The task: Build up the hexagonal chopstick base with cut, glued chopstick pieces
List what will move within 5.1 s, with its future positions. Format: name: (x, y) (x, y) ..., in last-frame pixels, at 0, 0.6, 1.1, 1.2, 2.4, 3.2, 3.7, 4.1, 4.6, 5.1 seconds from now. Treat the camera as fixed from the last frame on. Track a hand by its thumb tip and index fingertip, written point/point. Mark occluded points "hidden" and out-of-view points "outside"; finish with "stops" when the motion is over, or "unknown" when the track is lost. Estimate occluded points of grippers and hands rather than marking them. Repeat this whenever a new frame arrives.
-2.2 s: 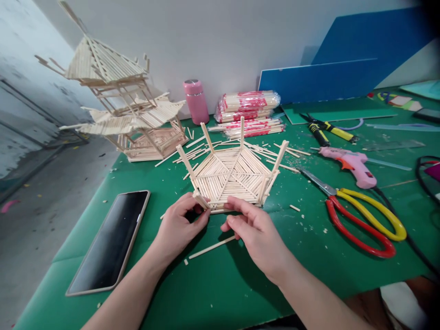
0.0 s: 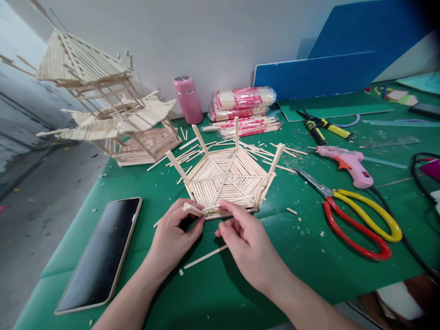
cut wooden chopstick piece: (228, 207) (230, 208) (227, 207) (228, 207) (224, 201) (223, 205) (224, 201) (216, 191) (205, 185) (212, 184)
left hand: (202, 217)/(205, 216) (203, 217)/(205, 215) (205, 219)/(206, 212) (204, 220)/(204, 211) (198, 206)/(204, 208) (192, 217)/(206, 204) (196, 213)/(207, 203) (194, 209)/(202, 201) (188, 211)/(194, 196) (197, 217)/(202, 200)
right hand: (223, 225)/(218, 204) (225, 231)/(218, 207) (226, 233)/(216, 207) (227, 232)/(217, 206) (270, 221)/(266, 214) (270, 213)/(267, 203) unknown

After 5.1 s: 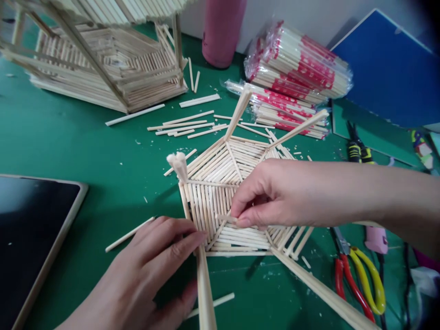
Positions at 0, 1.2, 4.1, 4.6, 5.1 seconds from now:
cut wooden chopstick piece: (239, 221) (236, 254) (234, 254) (247, 256) (247, 257)
left hand: (197, 269)/(213, 239) (192, 257)/(207, 250) (193, 268)/(215, 256) (195, 270)/(215, 263) (194, 267)/(215, 265)
right hand: (244, 227)/(242, 235) (237, 253)/(252, 267) (228, 224)/(236, 243) unknown

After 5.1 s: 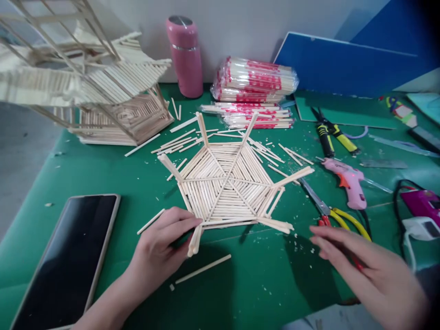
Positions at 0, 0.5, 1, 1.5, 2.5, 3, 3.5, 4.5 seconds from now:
cut wooden chopstick piece: (229, 222) (229, 225) (229, 221) (230, 223) (230, 224) (224, 228) (246, 304) (251, 291)
left hand: (193, 234)/(204, 227) (194, 233)/(206, 227) (195, 230)/(206, 224) (198, 232)/(207, 226) (202, 226)/(208, 227) (204, 234)/(205, 201) outside (264, 299)/(260, 285)
right hand: (319, 252)/(310, 238) (295, 239)/(293, 230) (281, 237)/(277, 229) (250, 271)/(240, 268) (236, 257)/(225, 222) (233, 247)/(230, 216) outside (364, 247)/(364, 230)

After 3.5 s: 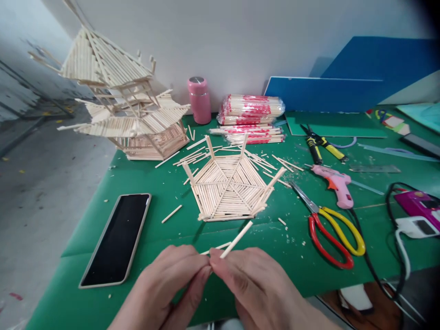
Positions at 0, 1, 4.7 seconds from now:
cut wooden chopstick piece: (232, 245) (242, 253) (234, 251)
pink hot glue gun: (336, 182) (336, 182) (324, 235)
left hand: (204, 280)/(216, 285) (249, 254)/(250, 253) (235, 255)/(245, 257)
right hand: (232, 287)/(208, 259) (346, 236)/(348, 223) (326, 266)/(315, 257)

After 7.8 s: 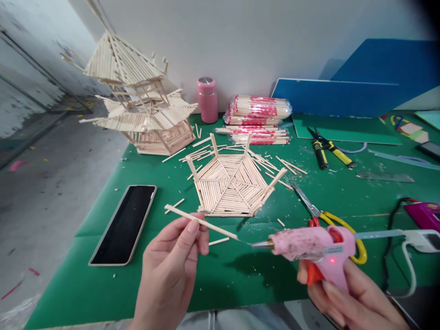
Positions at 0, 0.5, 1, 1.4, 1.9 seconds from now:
cut wooden chopstick piece: (202, 223) (213, 229) (233, 241) (233, 202) (234, 163)
pink hot glue gun: (318, 247) (360, 205) (344, 214) stops
left hand: (198, 222)/(202, 220) (207, 244)/(218, 244) (230, 240)/(223, 260) (229, 248)/(221, 271) (159, 190)/(167, 188)
right hand: (326, 276)/(309, 263) (360, 223)/(356, 221) (274, 245)/(267, 242) (237, 252)/(242, 265) (247, 173)/(249, 179)

